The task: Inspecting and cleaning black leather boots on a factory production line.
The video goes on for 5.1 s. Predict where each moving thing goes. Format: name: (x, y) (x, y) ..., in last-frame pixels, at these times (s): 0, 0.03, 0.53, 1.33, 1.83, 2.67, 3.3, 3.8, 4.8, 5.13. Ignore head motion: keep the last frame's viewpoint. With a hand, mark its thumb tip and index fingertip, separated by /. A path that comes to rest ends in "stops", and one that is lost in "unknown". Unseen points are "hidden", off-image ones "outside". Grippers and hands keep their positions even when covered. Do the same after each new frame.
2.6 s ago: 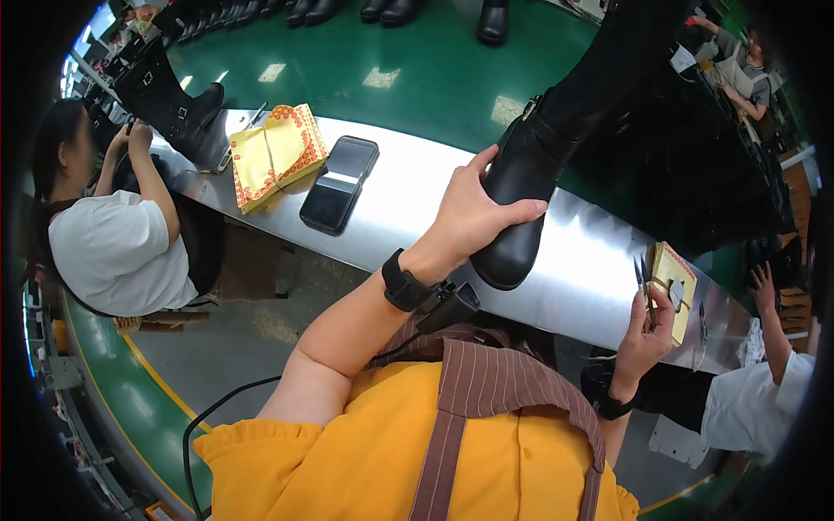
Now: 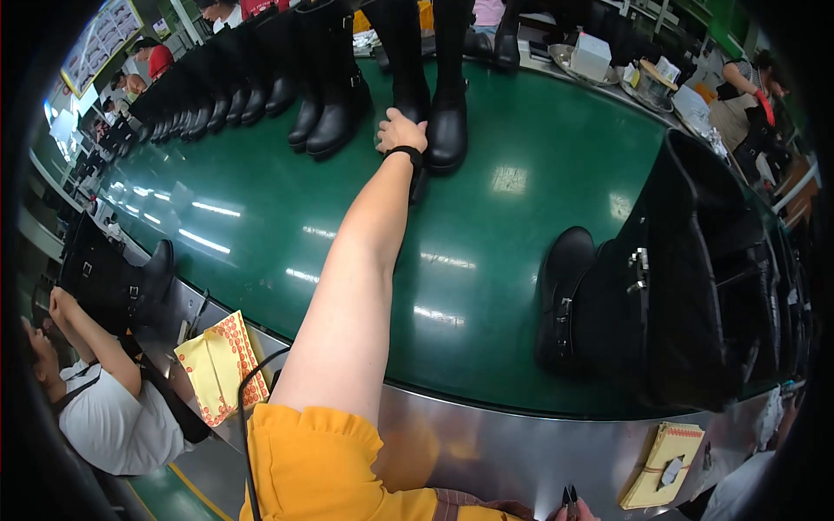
small black thread snips: (571, 503) (570, 503) (571, 505) (572, 504) (575, 505) (705, 446) (707, 475) stops
pair of black buckled boots: (645, 287) (645, 287) (645, 287) (645, 287) (645, 287) (645, 287) (538, 225) (333, 185) (256, 282) (256, 282)
tall black quilted boot: hidden hidden hidden hidden hidden (721, 319) (721, 319) (721, 319) (550, 378) (452, 399)
tall black quilted boot: hidden hidden hidden hidden hidden (753, 361) (753, 361) (753, 361) (753, 361) (655, 385)
left hand: (424, 121)/(394, 117) (423, 124)/(393, 118) (411, 160)/(394, 127) (419, 143)/(412, 109) (426, 170)/(443, 154) (533, 451)/(550, 406) (545, 242)/(515, 231) (345, 224)/(313, 197) (540, 502)/(544, 467) (476, 497)/(486, 487)
right hand: (568, 506)/(573, 503) (566, 507)/(570, 505) (567, 509)/(571, 507) (566, 508)/(572, 504) (563, 507)/(577, 497) (699, 449)/(716, 431) (637, 498)/(639, 495) unknown

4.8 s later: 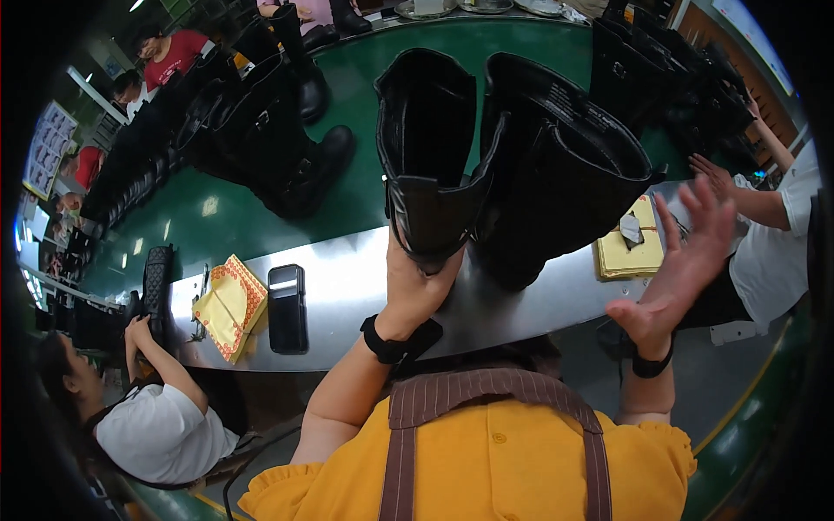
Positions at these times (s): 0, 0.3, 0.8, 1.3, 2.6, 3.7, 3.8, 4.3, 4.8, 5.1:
tall black quilted boot: (427, 176) (364, 207) (376, 202) (377, 203) (371, 216) (381, 257) (384, 243) (353, 204) (347, 210) (357, 208)
tall black quilted boot: (547, 182) (548, 170) (603, 200) (608, 199) (619, 205) stops
left hand: (464, 251)/(435, 210) (414, 269)/(412, 251) (407, 287)/(376, 235) (296, 164)/(292, 95) (330, 252)/(258, 142) (391, 470)/(397, 452) (378, 369)/(384, 339) (410, 268)/(389, 251) (430, 287)/(422, 270) (431, 290)/(419, 278)
right hand: (584, 301)/(697, 201) (516, 258)/(523, 242) (559, 273)/(567, 264) (562, 270)/(572, 263) (725, 252)/(670, 205) (427, 204)/(428, 200) (430, 184)/(428, 187) (450, 269)/(451, 275) (441, 265)/(445, 288) (443, 248)/(436, 276)

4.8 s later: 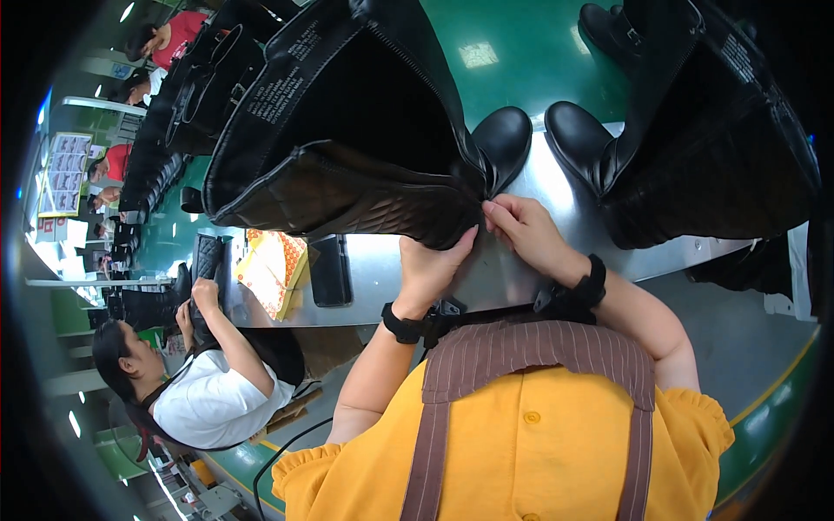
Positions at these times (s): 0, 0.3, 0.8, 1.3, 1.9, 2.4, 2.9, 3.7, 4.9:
tall black quilted boot: (371, 150) (377, 147) (368, 139) (407, 51) (355, 139) (383, 145) (383, 145) (383, 145) (403, 187)
tall black quilted boot: (697, 150) (697, 150) (697, 150) (697, 150) (697, 150) (712, 162) (687, 146) (669, 132) (658, 163)
left hand: (472, 232)/(462, 211) (473, 235)/(459, 221) (482, 235)/(463, 205) (388, 139)/(411, 58) (476, 218)/(450, 189) (494, 271)/(454, 276) (598, 219)/(589, 220) (626, 228)/(617, 243) (449, 248)/(494, 218)
right hand: (484, 206)/(490, 232) (475, 193)/(470, 227) (443, 148)/(457, 207) (445, 148)/(456, 172) (474, 221)/(492, 238) (753, 271)/(786, 283) (661, 244)/(675, 189) (611, 245)/(616, 204) (643, 233)/(601, 210)

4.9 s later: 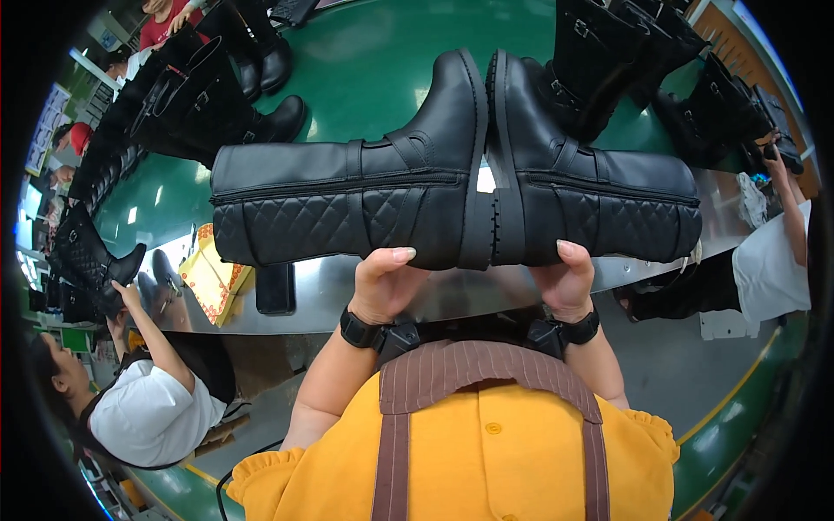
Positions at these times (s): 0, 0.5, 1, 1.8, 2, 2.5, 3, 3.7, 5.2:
tall black quilted boot: (358, 195) (352, 222) (314, 199) (360, 183) (375, 184) (328, 194) (526, 233) (464, 100) (456, 84)
tall black quilted boot: (586, 195) (618, 210) (622, 152) (590, 178) (593, 179) (644, 184) (644, 165) (552, 109) (554, 92)
left hand: (391, 255)/(433, 232) (445, 231)/(448, 226) (413, 227)/(425, 220) (403, 246)/(439, 227) (407, 259)/(444, 208) (409, 260)/(416, 216) (493, 238)/(465, 155) (401, 177)/(442, 163) (410, 200)/(447, 180)
right hand: (568, 251)/(529, 232) (502, 225)/(509, 187) (531, 216)/(521, 174) (580, 239)/(550, 212) (580, 253)/(543, 214) (573, 260)/(553, 236) (548, 152)/(533, 122) (576, 181)/(535, 168) (550, 212)/(543, 172)

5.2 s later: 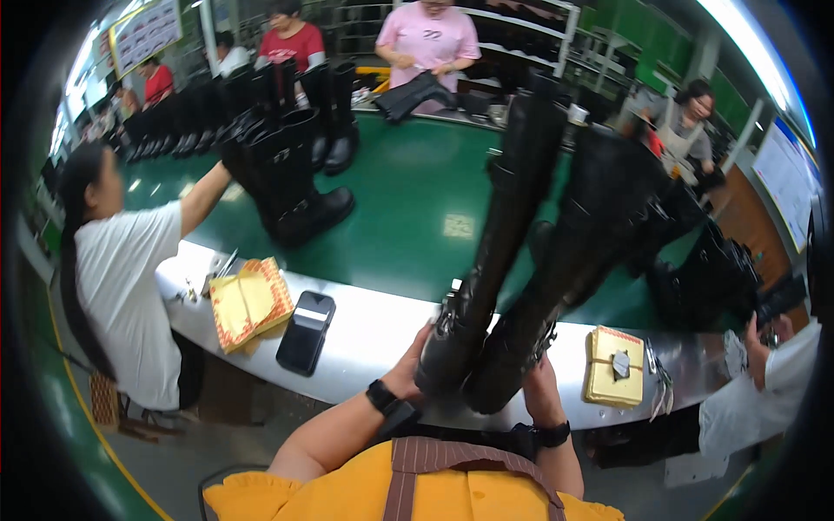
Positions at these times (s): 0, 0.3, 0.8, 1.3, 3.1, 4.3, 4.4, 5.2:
tall black quilted boot: (493, 247) (558, 301) (525, 179) (509, 135) (508, 189) stops
tall black quilted boot: (560, 267) (573, 363) (501, 137) (470, 130) (489, 184) stops
tall black quilted boot: (598, 226) (598, 226) (598, 226) (598, 226) (523, 305) (410, 445) (400, 452) (387, 436)
left hand: (429, 322)/(461, 316) (454, 315)/(483, 320) (395, 290)/(415, 291) (386, 299)/(396, 299) (519, 367)/(493, 295) (381, 412)/(395, 412) (381, 416)/(395, 417) (363, 413)/(377, 416)
right hand: (532, 359)/(535, 326) (528, 412)/(510, 321) (467, 188)/(488, 171) (461, 181)/(482, 170) (613, 414)/(742, 374) (492, 367)/(497, 336) (485, 373)/(489, 342) (491, 410)/(491, 400)

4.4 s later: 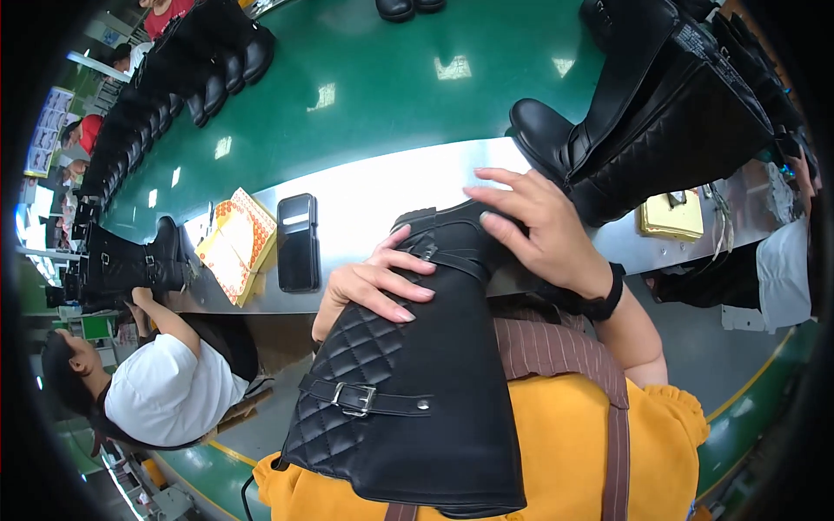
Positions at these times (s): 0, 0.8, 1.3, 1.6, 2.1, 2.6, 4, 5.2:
tall black quilted boot: (427, 349) (406, 332) (424, 330) (445, 328) (446, 329) (452, 324) (439, 339) (430, 341)
small rubber cleaning block: (678, 198) (678, 198) (678, 198) (678, 198) (685, 192) (716, 195) (532, 237) (533, 198)
left hand: (377, 323)/(396, 317) (356, 326)/(375, 323) (359, 331)/(378, 327) (353, 330)/(371, 330) (352, 327)/(370, 325) (351, 326)/(373, 323) (426, 283)/(437, 265) (429, 303)/(435, 295)
right hand: (498, 221)/(489, 178) (522, 267)/(516, 257) (528, 250)/(503, 227) (621, 234)/(639, 229) (690, 181)/(693, 185) (713, 195)/(724, 195) (525, 239)/(537, 234) (526, 210)/(535, 194)

